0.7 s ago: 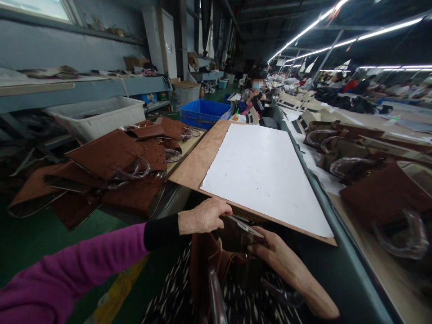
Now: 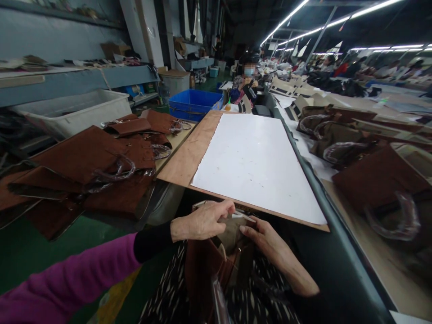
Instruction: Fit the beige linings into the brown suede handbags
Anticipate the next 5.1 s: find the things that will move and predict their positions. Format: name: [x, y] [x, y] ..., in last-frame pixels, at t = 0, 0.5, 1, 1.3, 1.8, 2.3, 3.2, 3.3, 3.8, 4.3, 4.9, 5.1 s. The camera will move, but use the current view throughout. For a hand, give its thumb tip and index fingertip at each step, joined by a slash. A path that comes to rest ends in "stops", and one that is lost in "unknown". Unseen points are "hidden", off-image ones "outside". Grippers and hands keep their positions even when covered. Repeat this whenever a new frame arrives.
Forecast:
brown suede handbag with beige lining: [220, 264] [221, 262] [219, 264] [219, 261] [224, 255] [224, 258] [225, 258] [225, 258] [226, 258] [225, 259] [222, 259] [217, 259]
left hand: [220, 226]/[232, 219] [223, 229]/[236, 231] [228, 235]/[221, 237] [228, 229]/[218, 229] [210, 226]/[214, 211] [219, 224]/[220, 217] [214, 223]/[217, 220] [215, 222]/[219, 219] [217, 220]/[220, 218] [217, 219]/[218, 217] [215, 219]/[214, 219] [213, 221]/[212, 221]
right hand: [241, 228]/[236, 223] [241, 230]/[237, 224] [238, 232]/[235, 220] [240, 227]/[238, 231] [250, 231]/[249, 239] [252, 234]/[248, 240] [253, 235]/[251, 245] [253, 236]/[251, 245] [253, 237]/[250, 244] [253, 235]/[249, 241] [254, 229]/[248, 230] [249, 230]/[245, 236]

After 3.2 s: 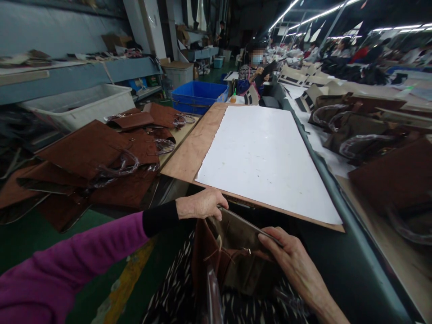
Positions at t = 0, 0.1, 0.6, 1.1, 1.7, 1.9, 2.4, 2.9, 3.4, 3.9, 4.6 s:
brown suede handbag with beige lining: [231, 257] [231, 257] [232, 258] [231, 258] [228, 258] [223, 259] [221, 261] [221, 264] [225, 264] [246, 269] [235, 272]
left hand: [220, 220]/[223, 217] [220, 219]/[224, 217] [222, 217]/[225, 215] [222, 216]/[224, 214] [220, 217]/[220, 217] [218, 219]/[217, 219] [218, 221]/[217, 221] [221, 222]/[220, 221] [221, 226]/[231, 214] [263, 275]/[246, 196] [203, 265]/[215, 231]
right hand: [261, 235]/[259, 244] [261, 236]/[259, 245] [261, 237]/[258, 244] [261, 235]/[256, 241] [263, 229]/[256, 229] [258, 230]/[252, 235] [255, 230]/[249, 231] [227, 220]/[225, 226] [234, 215]/[227, 217] [262, 219]/[264, 229] [253, 232]/[258, 245]

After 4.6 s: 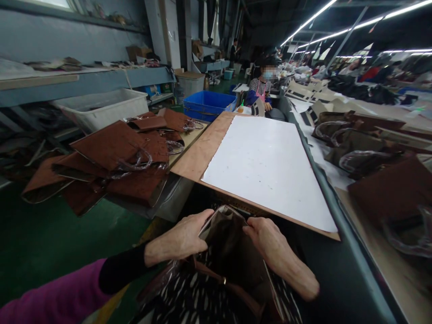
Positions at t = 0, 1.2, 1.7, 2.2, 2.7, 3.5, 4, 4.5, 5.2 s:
brown suede handbag with beige lining: [233, 259] [221, 247] [213, 245] [210, 241] [212, 240] [216, 237] stops
left hand: [207, 248]/[218, 223] [203, 231]/[204, 212] [198, 232]/[198, 220] [195, 227]/[196, 217] [199, 223]/[198, 217] [198, 213]/[196, 220] [199, 215]/[193, 221] [199, 212]/[194, 222] [202, 211]/[201, 216]
right hand: [251, 228]/[255, 239] [233, 212]/[225, 202] [222, 212]/[216, 206] [220, 211]/[221, 216] [225, 206]/[226, 210] [226, 204]/[225, 208] [226, 202]/[226, 206] [227, 201]/[225, 197] [229, 201]/[224, 199]

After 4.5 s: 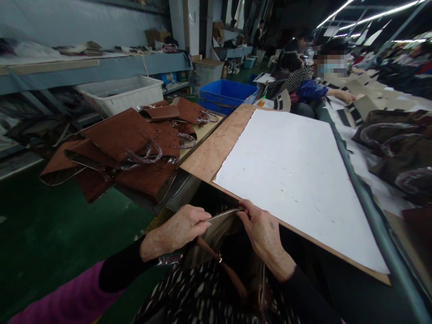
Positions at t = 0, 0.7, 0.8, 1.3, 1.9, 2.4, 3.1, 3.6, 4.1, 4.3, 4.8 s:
brown suede handbag with beige lining: [228, 257] [230, 257] [230, 257] [231, 256] [230, 256] [232, 256] [235, 260] [245, 269] [245, 271] stops
left hand: [209, 223]/[202, 233] [212, 222]/[211, 227] [212, 221]/[210, 227] [214, 221]/[209, 230] [223, 215]/[217, 220] [236, 213]/[232, 217] [237, 219]/[242, 222] [243, 225]/[242, 230] [246, 225]/[242, 231] [246, 225]/[243, 231] [246, 226]/[246, 232]
right hand: [242, 211]/[240, 205] [244, 212]/[239, 208] [245, 213]/[239, 206] [243, 211]/[238, 208] [243, 212]/[240, 213] [247, 217]/[240, 204] [261, 237]/[253, 228] [270, 241]/[267, 223] [264, 232]/[258, 226] [264, 232]/[260, 231] [265, 233]/[259, 239]

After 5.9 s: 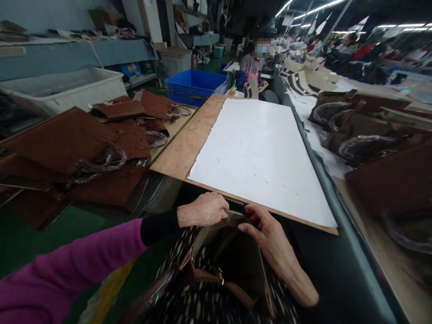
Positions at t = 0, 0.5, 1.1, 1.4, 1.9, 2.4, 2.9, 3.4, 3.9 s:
brown suede handbag with beige lining: [225, 261] [224, 263] [227, 263] [229, 262] [226, 263] [227, 262] [227, 266] [222, 266] [215, 268]
left hand: [223, 215]/[220, 220] [225, 217]/[222, 219] [234, 214]/[227, 217] [235, 216]/[228, 217] [239, 216]/[233, 219] [236, 214]/[233, 217] [240, 219]/[235, 223] [231, 213]/[228, 218] [198, 255]/[193, 228]
right hand: [244, 220]/[244, 209] [240, 214]/[234, 217] [248, 226]/[246, 235] [246, 224]/[247, 236] [259, 252]/[256, 261] [267, 266]/[257, 261] [263, 260]/[263, 277] [238, 218]/[234, 220] [233, 218]/[234, 227]

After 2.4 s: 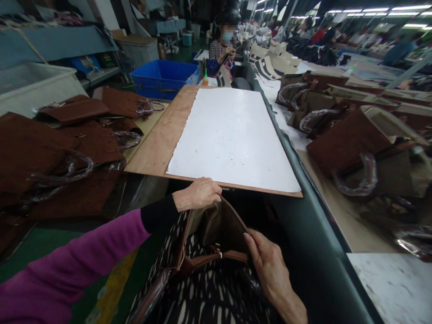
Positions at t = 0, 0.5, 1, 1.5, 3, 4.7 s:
brown suede handbag with beige lining: [213, 241] [213, 245] [208, 246] [201, 248] [186, 252] [189, 249]
left hand: [217, 197]/[215, 201] [221, 201]/[217, 206] [211, 197]/[210, 202] [182, 241]/[175, 218] unknown
right hand: [247, 235]/[240, 233] [244, 231]/[245, 246] [219, 201]/[216, 204] [214, 201]/[216, 209] [150, 264]/[129, 254] [222, 246]/[228, 224]

